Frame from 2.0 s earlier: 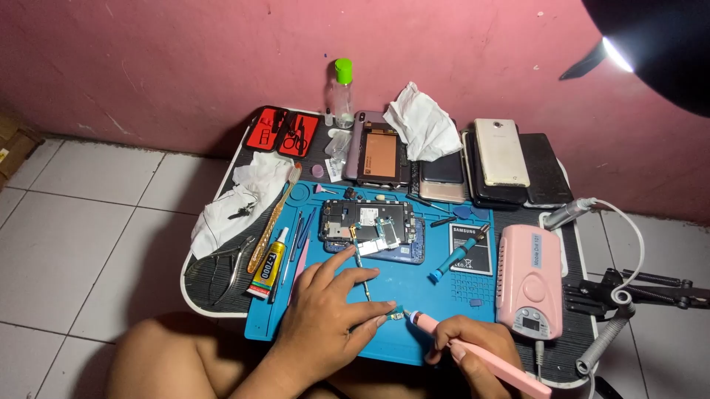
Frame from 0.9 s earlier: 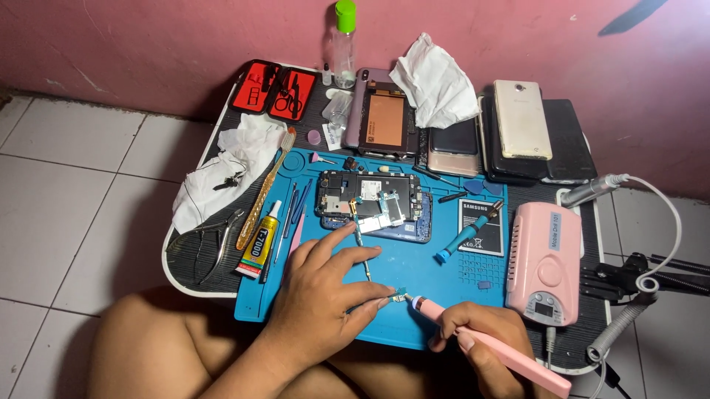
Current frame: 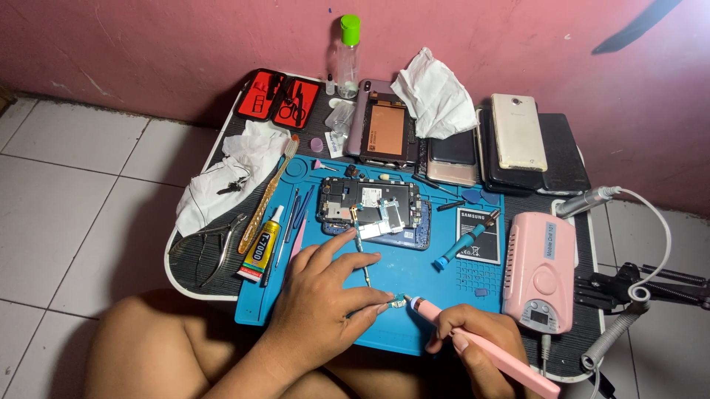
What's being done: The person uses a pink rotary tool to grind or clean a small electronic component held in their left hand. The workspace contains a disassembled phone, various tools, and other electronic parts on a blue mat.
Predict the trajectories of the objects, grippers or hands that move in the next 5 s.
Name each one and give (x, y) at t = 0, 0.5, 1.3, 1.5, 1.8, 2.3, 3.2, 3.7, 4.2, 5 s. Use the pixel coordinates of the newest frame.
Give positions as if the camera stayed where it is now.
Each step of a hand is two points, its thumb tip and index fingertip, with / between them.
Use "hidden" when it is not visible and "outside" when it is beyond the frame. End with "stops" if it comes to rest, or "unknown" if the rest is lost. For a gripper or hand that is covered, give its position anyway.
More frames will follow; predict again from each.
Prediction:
pink rotary tool: (483, 346) (483, 345) (481, 344) (478, 346) (482, 346) (481, 348) (480, 349) (481, 349) (483, 349) (469, 362)
right hand: (460, 338)/(438, 347) (460, 337)/(437, 344) (457, 337)/(442, 346) (456, 340)/(438, 349) (459, 339)/(443, 348) (457, 342)/(444, 353) (455, 340)/(442, 353) (458, 340)/(442, 355) (459, 339)/(441, 355) (447, 349)/(428, 360)

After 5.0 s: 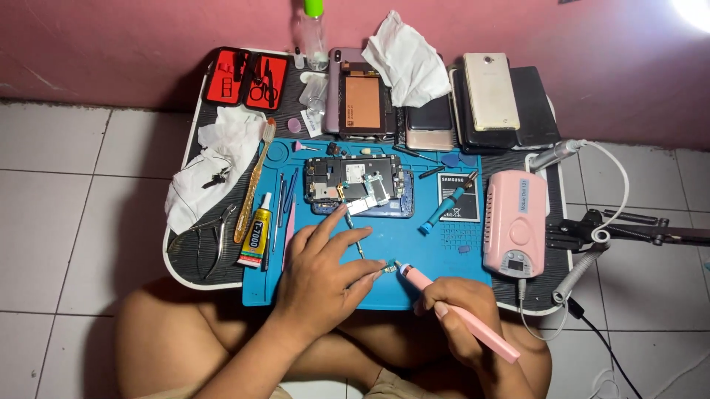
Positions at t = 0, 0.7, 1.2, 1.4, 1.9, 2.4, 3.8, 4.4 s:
pink rotary tool: (458, 313) (457, 311) (473, 305) (472, 302) (463, 297) stops
small circuit board with flex cable: (359, 248) (360, 247) (372, 239) stops
left hand: (377, 272)/(384, 269) (381, 271)/(385, 268) (399, 259)/(400, 252) stops
right hand: (439, 305)/(424, 315) (439, 301)/(422, 313) (460, 292)/(431, 276) (459, 289)/(429, 271) (445, 282)/(423, 278) (444, 285)/(422, 275) (450, 283)/(422, 275) (449, 281)/(420, 275)

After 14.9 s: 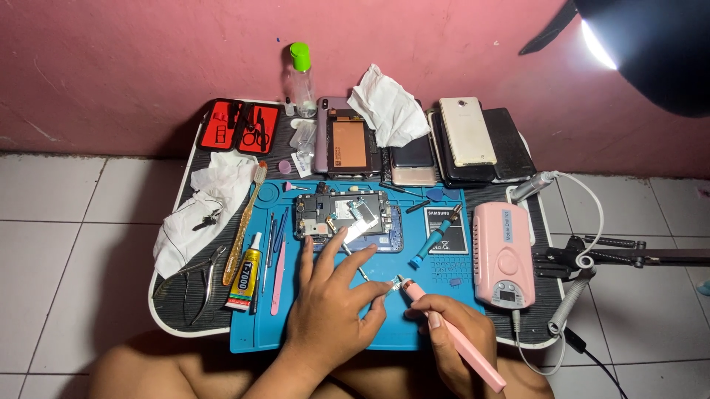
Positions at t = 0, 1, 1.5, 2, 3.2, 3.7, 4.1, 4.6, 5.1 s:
right hand: (434, 314)/(413, 310) (435, 318)/(413, 311) (434, 318)/(414, 316) (436, 318)/(415, 316) (437, 317)/(418, 312) (439, 318)/(417, 317) (440, 319)/(417, 320) stops

